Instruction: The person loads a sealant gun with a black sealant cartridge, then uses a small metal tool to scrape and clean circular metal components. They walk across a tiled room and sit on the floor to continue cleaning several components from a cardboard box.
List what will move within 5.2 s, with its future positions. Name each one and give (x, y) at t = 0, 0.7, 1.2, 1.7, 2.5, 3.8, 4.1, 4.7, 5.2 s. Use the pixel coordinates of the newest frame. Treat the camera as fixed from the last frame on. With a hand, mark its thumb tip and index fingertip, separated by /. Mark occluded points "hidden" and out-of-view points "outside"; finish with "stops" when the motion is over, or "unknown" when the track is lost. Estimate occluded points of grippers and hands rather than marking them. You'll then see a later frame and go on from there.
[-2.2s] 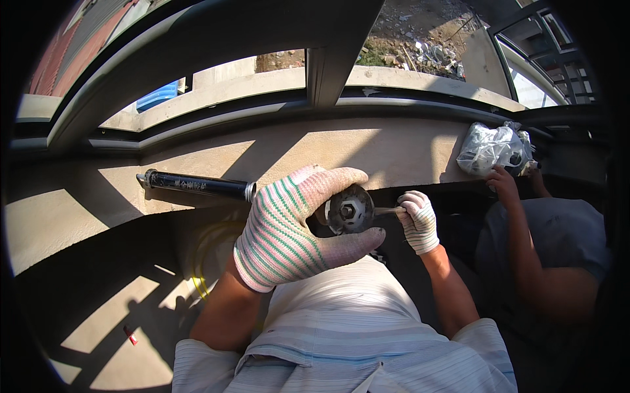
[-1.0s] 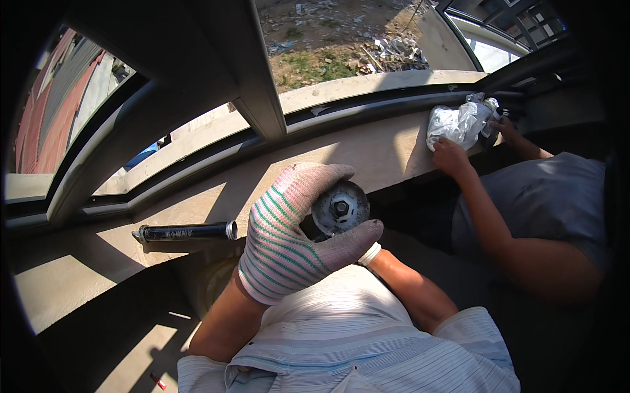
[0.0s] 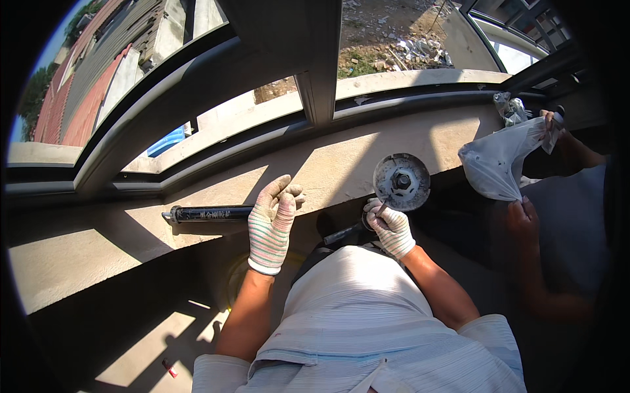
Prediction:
black sealant gun barrel: (214, 213) (222, 214) (221, 220) (231, 250) (257, 324) (268, 335) (276, 344) (259, 356) (255, 338)
sealant gun handle with plunger rod: (378, 213) (377, 234) (396, 238) (412, 245) (398, 276) (376, 271) (372, 284) (369, 299) (366, 275)
round metal plunger disc: (402, 182) (393, 198) (417, 201) (438, 212) (424, 253) (351, 297) (344, 312) (333, 332) (322, 277)
left hand: (290, 200)/(284, 179) (227, 198)/(232, 212) (210, 207)/(216, 211) (205, 239)/(221, 240) (240, 310)/(252, 311) (243, 327)/(253, 325) (248, 340)/(257, 337) (244, 346)/(256, 343) (228, 334)/(245, 335)
right hand: (369, 219)/(370, 217) (374, 234)/(376, 231) (391, 238)/(392, 236) (406, 244)/(407, 240) (408, 267)/(410, 260) (376, 269)/(377, 264) (380, 275)/(378, 273) (383, 282)/(382, 282) (374, 276)/(376, 273)

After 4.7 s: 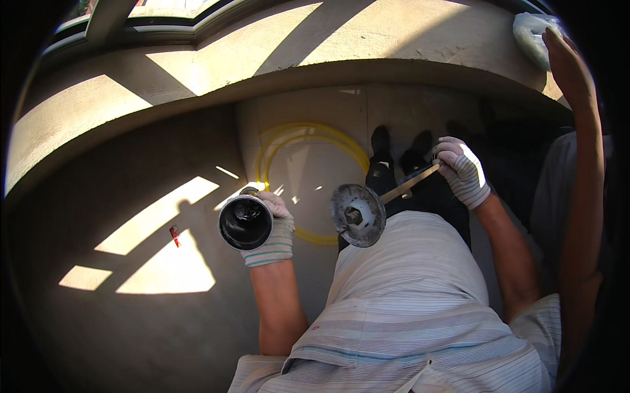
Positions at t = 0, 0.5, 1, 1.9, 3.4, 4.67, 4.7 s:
black sealant gun barrel: (246, 219) (249, 192) (249, 168) (274, 149) (312, 184) (312, 197) (312, 197)
sealant gun handle with plunger rod: (415, 181) (420, 137) (401, 80) (454, 157) hidden hidden hidden
round metal plunger disc: (356, 215) (360, 124) (299, 49) (431, 105) (546, 281) (485, 327) (479, 331)
left hand: (229, 198)/(245, 195) (217, 178)/(235, 181) (218, 160)/(230, 162) (247, 126)/(255, 138) (281, 159)/(295, 161) (280, 175)/(298, 178) (279, 174)/(297, 177)
right hand: (439, 164)/(439, 159) (431, 145)/(434, 138) (431, 103)/(436, 97) (452, 173)/(459, 163) (561, 258)/(542, 297) (519, 286)/(467, 346) (512, 289)/(462, 350)

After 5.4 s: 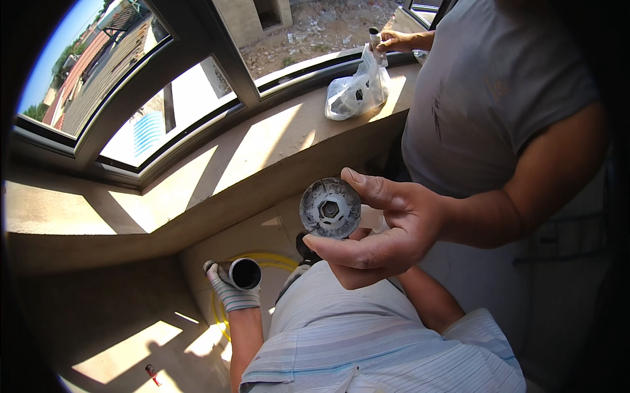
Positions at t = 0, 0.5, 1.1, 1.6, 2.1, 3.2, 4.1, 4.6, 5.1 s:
black sealant gun barrel: (240, 273) (243, 273) (243, 272) (242, 273) (242, 275) (242, 272) (238, 270) (238, 269) (224, 257)
sealant gun handle with plunger rod: hidden hidden hidden (316, 253) hidden (328, 242) (340, 240) (344, 243) (356, 242)
round metal plunger disc: (330, 208) (350, 213) hidden hidden (328, 213) (333, 216) (344, 214) (349, 216) (349, 219)
left hand: (212, 263)/(225, 263) (213, 263)/(225, 263) (215, 263)/(226, 255) (216, 264)/(226, 263) (215, 267)/(228, 264) (216, 262)/(226, 258) (211, 259)/(218, 259) (212, 258)/(218, 257) (202, 246)/(211, 253)
right hand: (328, 197)/(310, 236) (339, 181)/(321, 261) (390, 285)/(390, 263) (374, 264)/(368, 254) (373, 279)/(360, 280) (371, 257)/(334, 249) (354, 230)/(356, 225) (360, 230)/(363, 226) (366, 232)/(369, 227)

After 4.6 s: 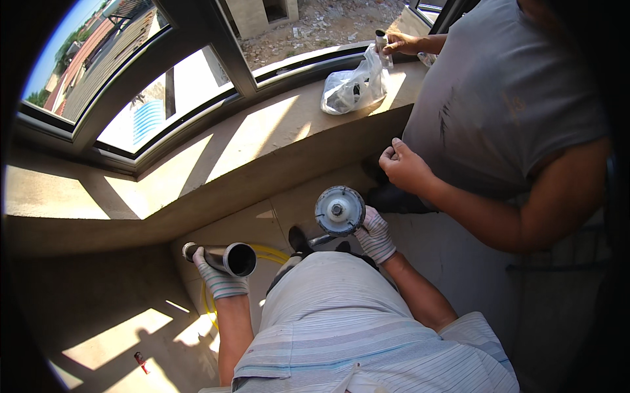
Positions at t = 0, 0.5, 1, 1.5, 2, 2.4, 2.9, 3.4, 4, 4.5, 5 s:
black sealant gun barrel: (225, 258) (213, 245) (189, 201) (185, 181) (188, 179) (188, 173) (198, 167) (201, 170) (198, 166) stops
sealant gun handle with plunger rod: (333, 237) (345, 237) (328, 224) (322, 209) (317, 210) (318, 206) (325, 207) (323, 206) (326, 206) (315, 210) (311, 222)
round metal plunger disc: (339, 210) (339, 213) (326, 201) (287, 195) (274, 190) (275, 177) (287, 174) (284, 176) (282, 176) (270, 192) (270, 189)
left hand: (199, 246)/(205, 246) (190, 233)/(198, 241) (169, 194)/(179, 192) (169, 173)/(178, 177) (172, 171)/(181, 173) (174, 162)/(181, 168) (190, 154)/(198, 162) (198, 155)/(205, 167) (225, 145)/(235, 152) (277, 195)/(275, 137) (283, 223)/(280, 168)
right hand: (350, 225)/(352, 221) (356, 227)/(359, 223) (343, 219)/(346, 215) (330, 216)/(333, 211) (331, 221)/(336, 216) (337, 222)/(340, 219) (341, 226)/(346, 223) (340, 224)/(345, 221) (345, 223)/(349, 220) (347, 227)/(349, 209) (349, 217)/(340, 201)

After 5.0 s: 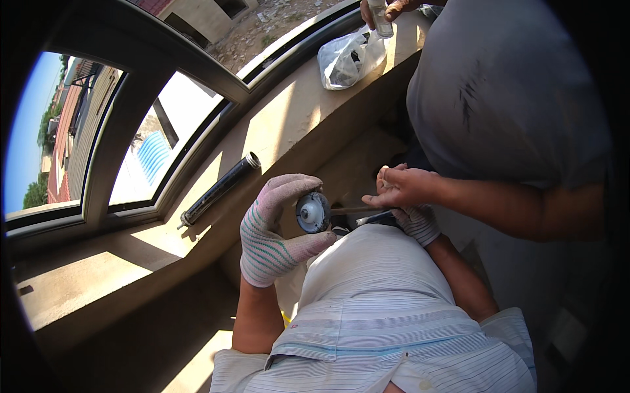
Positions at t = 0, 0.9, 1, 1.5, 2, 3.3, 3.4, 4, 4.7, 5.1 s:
sealant gun handle with plunger rod: (354, 209) (358, 231) (364, 230) (387, 236) (399, 231) (449, 260) (451, 259) (462, 253) (465, 248) (465, 248)
round metal plunger disc: (311, 211) (296, 244) (295, 244) (325, 255) (320, 246) (451, 319) (454, 318) (493, 299) (499, 282) (502, 279)
left hand: (336, 243)/(314, 185) (270, 278)/(312, 215) (257, 268)/(310, 216) (287, 270)/(332, 235) (292, 255)/(332, 227) (449, 343)/(440, 294) (455, 341)/(443, 292) (501, 323)/(477, 278) (504, 309)/(485, 259) (505, 308)/(488, 257)
right hand: (390, 192)/(377, 179) (392, 207)/(384, 195) (397, 215)/(393, 202) (414, 230)/(415, 225) (418, 235)/(420, 229) (466, 255)/(470, 250) (467, 255)/(471, 250) (476, 254)/(480, 249) stops

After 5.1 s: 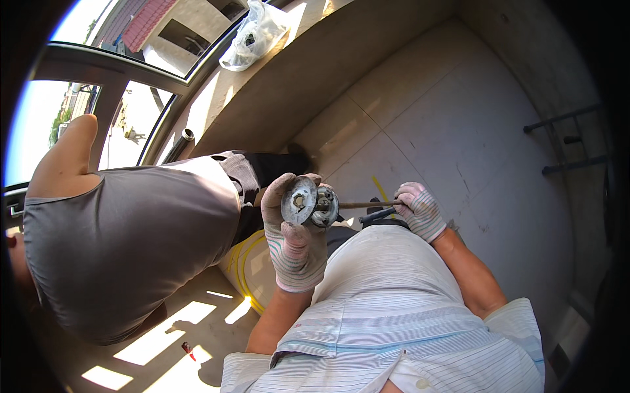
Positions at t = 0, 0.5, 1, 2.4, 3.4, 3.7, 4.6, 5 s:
sealant gun handle with plunger rod: (374, 204) (374, 201) (365, 198) (358, 199) (379, 204) (381, 210) (385, 206) (392, 206)
round metal plunger disc: (298, 200) (299, 191) (290, 184) (290, 190) (321, 211) (327, 219) (345, 210) (365, 211)
left hand: (288, 239)/(283, 173) (284, 227)/(288, 165) (260, 208)/(288, 163) (281, 223)/(277, 169) (327, 241)/(304, 173) (341, 251)/(315, 185) (367, 242)/(334, 178) (383, 241)/(352, 180)
right hand: (397, 208)/(400, 202) (397, 205)/(400, 199) (397, 205)/(399, 199) (391, 209)/(393, 203) (389, 209)/(393, 205) (387, 216)/(391, 212) (387, 210)/(391, 206) (392, 209)/(395, 205)

